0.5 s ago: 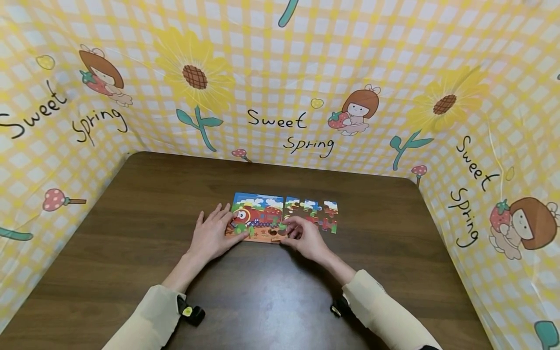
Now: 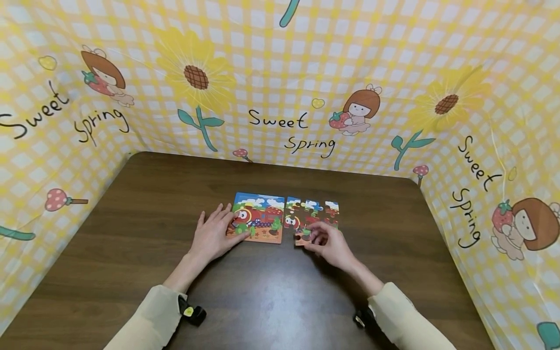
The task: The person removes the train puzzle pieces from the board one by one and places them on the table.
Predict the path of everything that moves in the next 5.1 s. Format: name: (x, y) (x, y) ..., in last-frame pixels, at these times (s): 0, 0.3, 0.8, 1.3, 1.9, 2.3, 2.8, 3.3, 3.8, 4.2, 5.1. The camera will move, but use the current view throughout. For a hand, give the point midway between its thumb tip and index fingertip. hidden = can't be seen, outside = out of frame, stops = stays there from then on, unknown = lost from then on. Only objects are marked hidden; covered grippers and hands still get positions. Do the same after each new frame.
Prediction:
corner puzzle piece with cactus and brown rocks: (303, 237) (318, 242) (327, 244) stops
right hand: (295, 237) (310, 241) (320, 245) (322, 245) (325, 228) (317, 221) (286, 218) (258, 226) (253, 226) stops

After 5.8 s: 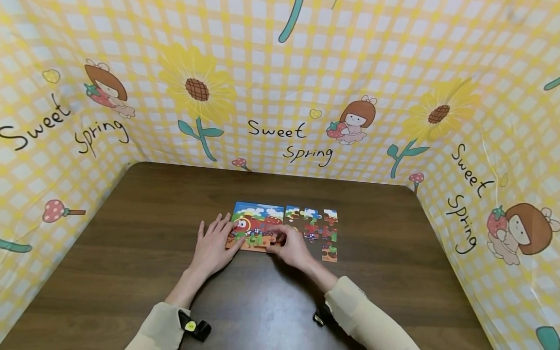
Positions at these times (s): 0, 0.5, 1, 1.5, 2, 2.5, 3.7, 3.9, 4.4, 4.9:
edge puzzle piece with cactus and orange sand: (261, 243) (280, 246) (303, 252) (310, 253) stops
right hand: (258, 238) (275, 243) (298, 250) (304, 250) (304, 250) (305, 251) (305, 223) (300, 220) (266, 221) (241, 231)

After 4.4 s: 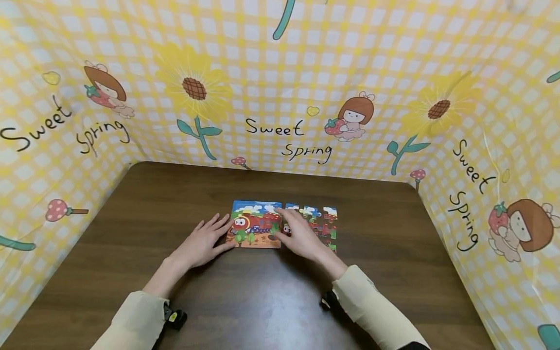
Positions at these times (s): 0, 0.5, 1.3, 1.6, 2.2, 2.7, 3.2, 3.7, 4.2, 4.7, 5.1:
corner puzzle piece with red train front and cactus: (239, 238) (239, 238) (239, 238) (239, 238) (240, 238) (240, 239) (239, 239) (242, 238) (241, 241) (251, 245) (269, 249)
right hand: (265, 219) (240, 230) (237, 232) (237, 234) (235, 236) (234, 239) (234, 237) (233, 237) (233, 239) (244, 243) (260, 246)

